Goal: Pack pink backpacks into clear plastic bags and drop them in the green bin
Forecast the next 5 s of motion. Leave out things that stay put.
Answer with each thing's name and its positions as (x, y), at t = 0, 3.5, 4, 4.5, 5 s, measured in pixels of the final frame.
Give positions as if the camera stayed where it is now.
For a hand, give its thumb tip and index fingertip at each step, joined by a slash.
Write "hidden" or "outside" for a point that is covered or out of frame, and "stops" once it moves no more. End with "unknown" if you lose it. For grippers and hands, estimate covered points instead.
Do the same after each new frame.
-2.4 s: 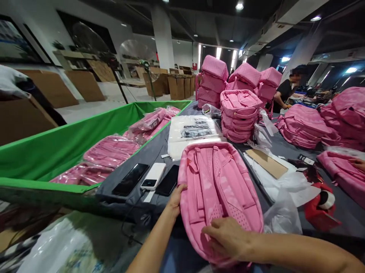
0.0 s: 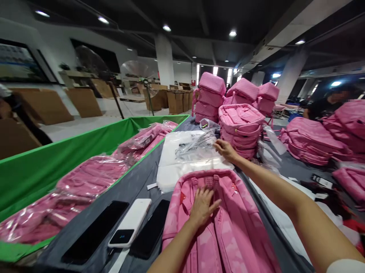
pink backpack: (216, 227) (265, 221) (246, 215) (227, 210) (227, 210)
clear plastic bag: (197, 148) (256, 211) (242, 215) (224, 221) (220, 226)
right hand: (211, 143)/(214, 148) outside unknown

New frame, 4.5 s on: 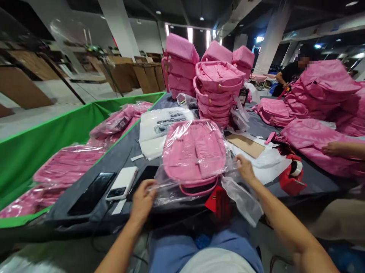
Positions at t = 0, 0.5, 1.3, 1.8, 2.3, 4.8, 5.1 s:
clear plastic bag: (193, 163) (191, 170) (186, 168) (190, 157) (188, 165) (191, 183) (197, 177)
left hand: (160, 187)/(156, 188) (210, 211)/(210, 203) (229, 204)/(223, 209) unknown
right hand: (236, 162)/(234, 164) (229, 220)/(228, 210) (228, 222)/(225, 216) (231, 215)/(229, 201) (239, 233)/(239, 219) (261, 218)/(266, 218) (260, 203)/(258, 202)

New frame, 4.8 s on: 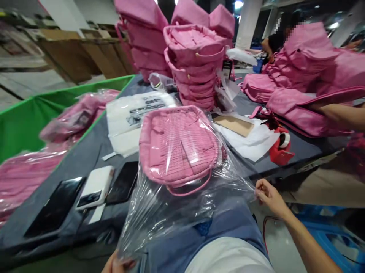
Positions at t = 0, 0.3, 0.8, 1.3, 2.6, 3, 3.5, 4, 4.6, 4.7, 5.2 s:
clear plastic bag: (180, 171) (185, 163) (189, 161) (183, 160) (179, 156) (181, 152) (175, 153) (176, 153) (184, 148) stops
right hand: (253, 191)/(257, 190) (252, 178)/(249, 177) (237, 170)/(240, 171) (245, 188)/(242, 181) (239, 155)/(236, 159) (235, 152)/(236, 157) (297, 147)/(299, 153) (287, 145)/(290, 150) (239, 155)/(244, 161) (215, 170)/(223, 171) (206, 151)/(211, 150)

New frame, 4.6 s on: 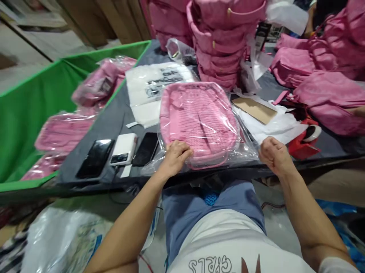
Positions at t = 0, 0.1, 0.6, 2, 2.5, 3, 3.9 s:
right hand: (261, 142)/(265, 148) (236, 153)/(243, 154) (224, 133)/(230, 133) (309, 140)/(308, 147) (299, 147)/(303, 159) (210, 153)/(219, 151) (179, 162)/(186, 152)

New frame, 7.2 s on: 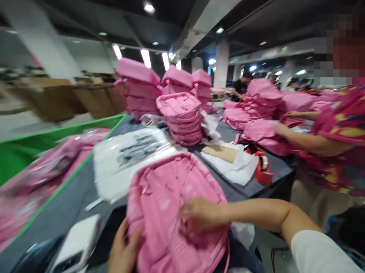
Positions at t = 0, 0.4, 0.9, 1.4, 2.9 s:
pink backpack: (177, 216) (191, 211) (183, 199) (180, 195) (171, 179)
clear plastic bag: (132, 158) (132, 158) (132, 158) (105, 154) hidden
left hand: (138, 224)/(128, 217) (181, 183)/(173, 173) (181, 185)/(174, 175) (180, 183)/(173, 174) (123, 200)/(126, 195)
right hand: (187, 228)/(180, 219) (192, 186)/(187, 178) (152, 165)/(152, 163) (147, 159)/(152, 160) (171, 170)/(165, 169)

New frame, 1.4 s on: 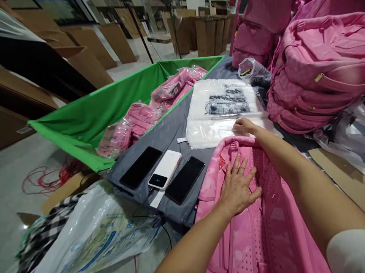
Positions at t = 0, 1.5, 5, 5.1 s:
pink backpack: (257, 209) (269, 195) stops
clear plastic bag: (227, 112) hidden outside outside
left hand: (260, 189)/(256, 169) (207, 179)/(210, 170) unknown
right hand: (232, 124)/(235, 128) (270, 175)/(261, 165) outside outside/(295, 270)

